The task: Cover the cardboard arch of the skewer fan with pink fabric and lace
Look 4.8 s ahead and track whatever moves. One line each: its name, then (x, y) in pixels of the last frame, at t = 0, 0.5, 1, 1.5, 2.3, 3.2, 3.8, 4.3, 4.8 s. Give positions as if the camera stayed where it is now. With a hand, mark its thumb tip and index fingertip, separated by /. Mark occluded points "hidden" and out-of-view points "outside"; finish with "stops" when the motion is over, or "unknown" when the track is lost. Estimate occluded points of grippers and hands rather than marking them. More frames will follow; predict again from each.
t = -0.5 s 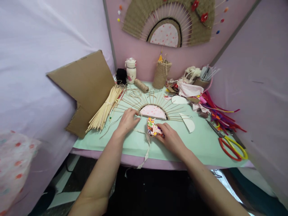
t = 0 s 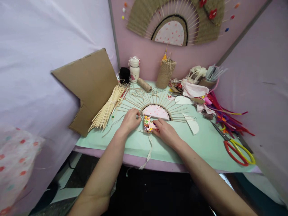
floral patterned glue gun: (149, 125) (147, 124) (147, 124) (148, 124) (148, 124) (151, 124) (154, 124) (155, 125) (158, 126)
right hand: (158, 129)/(158, 124) (157, 127)/(157, 124) (157, 127)/(158, 124) (158, 127)/(159, 124) (158, 127)/(159, 124) (161, 128)/(162, 125) (163, 128)/(165, 126) (165, 129)/(167, 127) (167, 130)/(169, 128)

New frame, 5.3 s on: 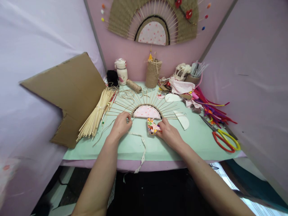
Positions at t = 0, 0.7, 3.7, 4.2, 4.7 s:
floral patterned glue gun: (153, 127) (156, 127) (204, 132) stops
white lace strip: (144, 145) (144, 144) (147, 139) stops

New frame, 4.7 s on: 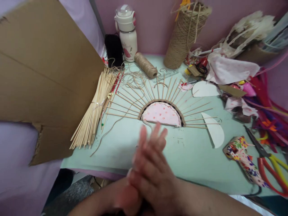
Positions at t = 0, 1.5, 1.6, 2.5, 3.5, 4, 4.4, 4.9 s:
white lace strip: (148, 125) (162, 148) (163, 148) (164, 146) (164, 152) (160, 150) stops
right hand: (138, 209)/(133, 166) (173, 124)/(173, 125) (176, 125)/(176, 126) (181, 123)/(181, 126) (179, 123)/(181, 119) (170, 122)/(171, 118) (171, 122)/(171, 118) (166, 122)/(170, 117)

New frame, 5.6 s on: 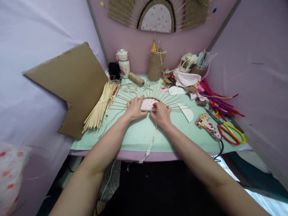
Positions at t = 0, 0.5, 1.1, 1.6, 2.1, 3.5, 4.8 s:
left hand: (151, 111)/(149, 96) (152, 110)/(148, 95) (147, 111)/(147, 95) (149, 107)/(150, 106) (147, 107)/(150, 105) (144, 107)/(145, 107) (155, 109)/(157, 106)
right hand: (158, 110)/(158, 106) (160, 110)/(158, 106) (163, 109)/(160, 106) (154, 109)/(154, 110) (160, 110)/(158, 108) (156, 109)/(154, 105) (165, 109)/(163, 105)

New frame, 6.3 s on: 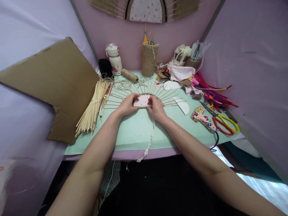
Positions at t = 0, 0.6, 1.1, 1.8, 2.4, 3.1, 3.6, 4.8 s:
left hand: (143, 106)/(144, 98) (138, 109)/(143, 98) (140, 107)/(144, 99) (152, 106)/(147, 97) (154, 106)/(147, 96) (153, 104)/(152, 92) (159, 104)/(161, 98) (158, 106)/(160, 99)
right hand: (154, 106)/(153, 101) (161, 107)/(156, 100) (156, 107)/(154, 100) (158, 106)/(155, 100) (159, 106)/(157, 98) (164, 108)/(165, 105) (169, 109)/(168, 106) unknown

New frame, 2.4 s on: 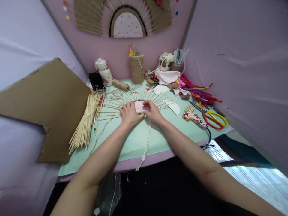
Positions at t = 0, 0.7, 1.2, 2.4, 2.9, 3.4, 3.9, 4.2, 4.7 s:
floral patterned glue gun: (193, 116) (193, 116) (193, 116) (193, 116) (193, 116) (192, 115) (191, 113) (167, 114) (159, 114)
white lace strip: (148, 140) (148, 139) (148, 139) hidden (149, 102) (152, 105) (146, 102) (143, 103) (144, 105)
left hand: (147, 112)/(140, 104) (145, 110)/(144, 99) (151, 109)/(153, 103) (151, 112)/(152, 105) (150, 108)/(152, 105) (160, 107)/(155, 107) (149, 105)/(149, 100) (147, 106)/(147, 99) (146, 106)/(146, 99)
right hand: (152, 111)/(149, 104) (157, 112)/(158, 110) (161, 113)/(160, 111) unknown

